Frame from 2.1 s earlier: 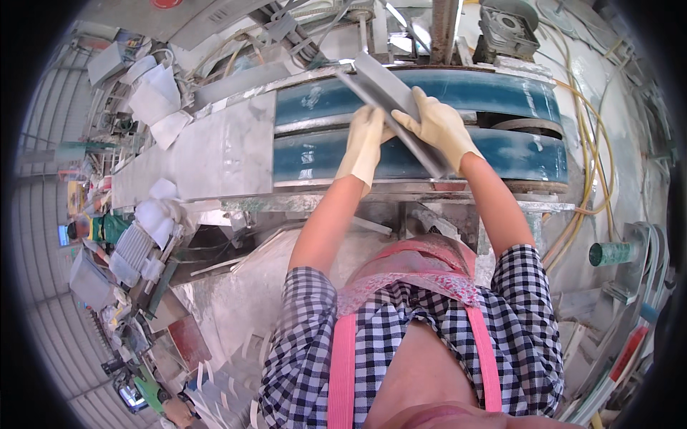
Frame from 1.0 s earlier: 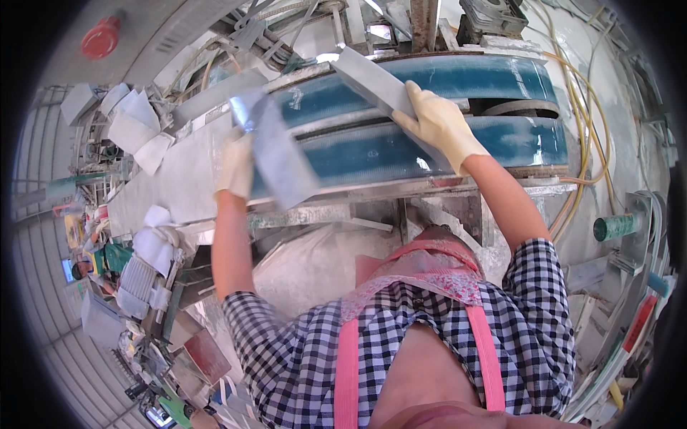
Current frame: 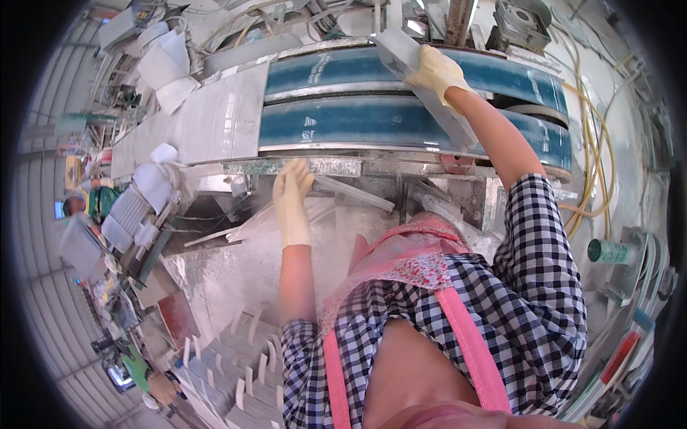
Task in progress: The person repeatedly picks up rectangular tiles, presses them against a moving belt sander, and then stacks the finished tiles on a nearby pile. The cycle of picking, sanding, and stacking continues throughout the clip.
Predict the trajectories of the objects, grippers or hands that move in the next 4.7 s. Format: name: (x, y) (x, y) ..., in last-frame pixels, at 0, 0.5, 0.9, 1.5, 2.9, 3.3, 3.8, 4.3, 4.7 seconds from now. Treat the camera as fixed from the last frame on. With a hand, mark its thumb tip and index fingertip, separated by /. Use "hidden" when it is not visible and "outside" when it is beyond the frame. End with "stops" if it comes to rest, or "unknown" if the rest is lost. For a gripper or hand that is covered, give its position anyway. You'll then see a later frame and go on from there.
bundle of grey marble tiles: (426, 86) (420, 120) (428, 125) (434, 132) (443, 139) (454, 140) (467, 126) (365, 273) (386, 390)
left hand: (291, 166)/(297, 157) (359, 141)/(339, 103) (374, 140)/(361, 96) (383, 143)/(359, 101) (388, 144)/(378, 111) (401, 155)/(385, 128) (420, 153)/(409, 137) (372, 335)/(362, 318) (408, 418)/(406, 404)
right hand: (414, 78)/(422, 61) (416, 136)/(395, 93) (513, 126)/(502, 107) (523, 127)/(502, 110) (491, 163)/(504, 133) (495, 163)/(503, 138) (522, 131)/(516, 119) (393, 216)/(375, 210) (352, 367)/(354, 351)

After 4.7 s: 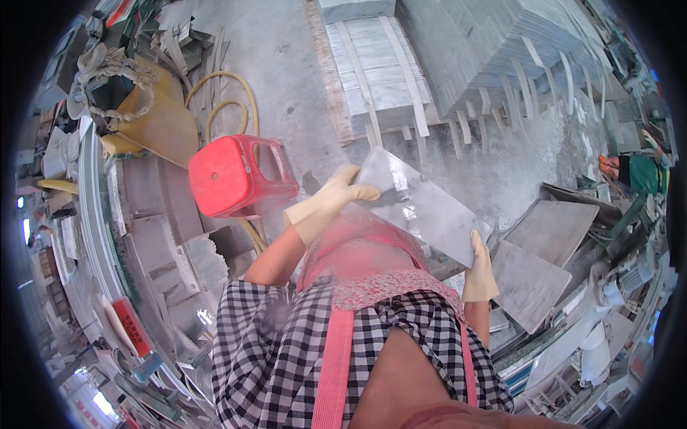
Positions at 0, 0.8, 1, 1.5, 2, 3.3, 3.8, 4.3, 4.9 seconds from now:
bundle of grey marble tiles: (423, 206) (379, 38) (366, 13) outside outside outside (317, 1) outside outside
left hand: (380, 195)/(374, 183) (341, 59)/(343, 66) (329, 45)/(335, 47) (320, 13)/(320, 14) (325, 12)/(321, 12) (298, 18)/(297, 29) (308, 27)/(300, 29) (279, 27)/(287, 36) (293, 24)/(300, 26)
right hand: (478, 234)/(469, 229) (439, 103)/(442, 118) (417, 58)/(426, 69) (392, 4)/(397, 3) outside (390, 14)/(392, 6) (391, 17)/(393, 5) outside/(388, 8) outside/(387, 8)

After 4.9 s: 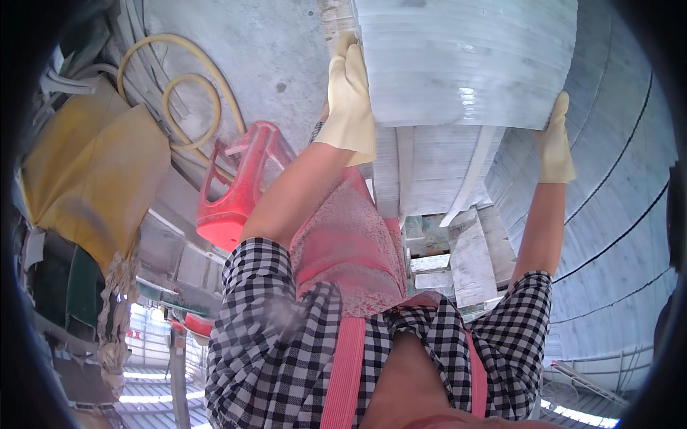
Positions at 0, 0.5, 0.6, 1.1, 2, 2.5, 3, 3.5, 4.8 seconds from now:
bundle of grey marble tiles: (462, 110) (497, 118) (497, 118) (497, 118) (497, 118) hidden hidden hidden hidden
left hand: (351, 45)/(363, 32) (296, 94)/(290, 87) (261, 108)/(255, 107) (356, 106)/(355, 96) (360, 75)/(348, 74) (503, 59)/(495, 57) (515, 63)/(504, 55) (570, 141)/(562, 133) (569, 217)/(573, 215)
right hand: (566, 93)/(540, 84) (553, 99)/(531, 90) (527, 115)/(506, 105) (402, 222)/(395, 219) (381, 249)/(375, 245) (484, 214)/(475, 209) (463, 212)/(455, 208) (473, 224)/(463, 218) (545, 237)/(537, 241)

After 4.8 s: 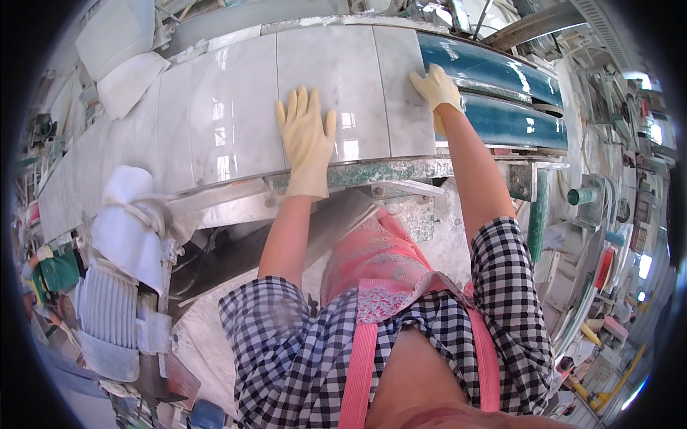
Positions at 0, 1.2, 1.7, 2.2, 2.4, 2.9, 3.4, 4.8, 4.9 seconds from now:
bundle of grey marble tiles: (407, 92) (469, 114) (436, 125) (428, 117) (436, 127) (427, 139) (427, 148) (446, 174) (445, 174)
grey marble tile: (357, 92) (382, 107) (380, 117) hidden hidden hidden hidden hidden hidden
grey marble tile: (304, 94) (304, 94) (304, 94) (314, 101) (312, 97) (343, 95) hidden hidden hidden
left hand: (329, 113)/(312, 92) (406, 99)/(376, 59) (368, 93)/(365, 81) (364, 107)/(333, 70) (360, 97)/(334, 70) (364, 101)/(366, 97) (314, 113)/(276, 88) (264, 110)/(240, 104) (261, 111)/(241, 105)
right hand: (411, 77)/(428, 75) (445, 130)/(447, 122) (417, 124)/(416, 115) (409, 141)/(419, 114) (418, 141)/(425, 114) (406, 134)/(414, 104) (413, 140)/(422, 115) (424, 157)/(438, 129) (424, 157)/(438, 129)

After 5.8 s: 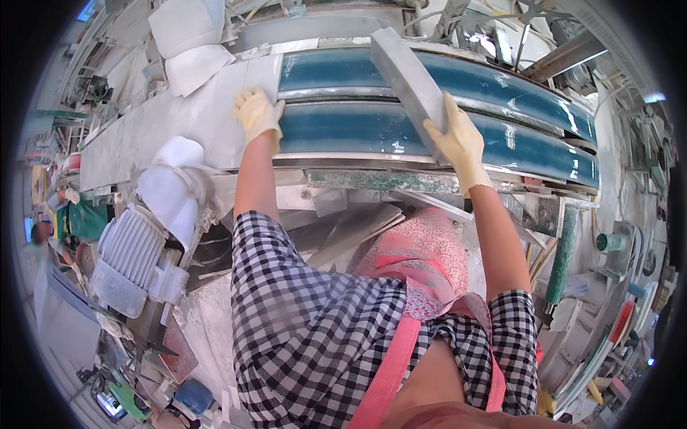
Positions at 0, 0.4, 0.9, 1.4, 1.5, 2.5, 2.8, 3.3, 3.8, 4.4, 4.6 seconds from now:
bundle of grey marble tiles: (415, 92) (417, 92) (421, 90) (419, 84) (418, 85) (407, 118) (405, 115) (374, 127) (386, 125) (486, 303) (469, 352)
grey marble tile: (258, 109) (260, 111) (377, 105) hidden hidden hidden hidden hidden hidden hidden hidden
left hand: (282, 101)/(260, 88) (272, 99)/(257, 86) (363, 94)/(365, 89) (385, 48)/(394, 31) (402, 46)/(417, 32) (346, 132)/(325, 83) (337, 136)/(331, 95) (314, 136)/(308, 111) (345, 128)/(341, 100) (490, 267)/(491, 259) (494, 322)/(493, 316)
right hand: (427, 122)/(447, 94) (429, 123)/(450, 94) (427, 114)/(451, 91) (430, 130)/(453, 104) (429, 130)/(453, 105) (461, 143)/(480, 109) (456, 138)/(469, 107) (431, 153)/(449, 112) (446, 150)/(453, 133) (474, 338)/(473, 336) (449, 385)/(438, 377)

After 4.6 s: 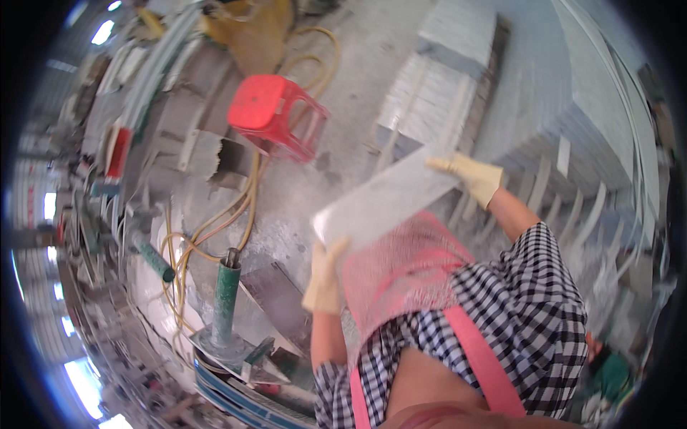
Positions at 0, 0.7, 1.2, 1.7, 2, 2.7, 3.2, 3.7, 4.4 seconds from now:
bundle of grey marble tiles: (386, 199) (459, 185) (491, 139) (491, 91) (493, 95) (491, 94) (484, 86) (481, 91) (482, 94)
left hand: (344, 240)/(334, 229) (438, 136)/(438, 139) (476, 96)/(471, 107) (461, 79)/(457, 78) (465, 84)/(459, 76) (468, 72)/(454, 75) (457, 63)/(447, 73) (459, 73)/(445, 77) (453, 82)/(441, 88)
right hand: (431, 163)/(432, 165) (503, 232)/(494, 236) (521, 174)/(517, 191) (525, 94)/(520, 100) (523, 101)/(525, 105) (526, 113)/(532, 105) (522, 87)/(520, 102) (521, 92)/(517, 110) (517, 96)/(518, 113)

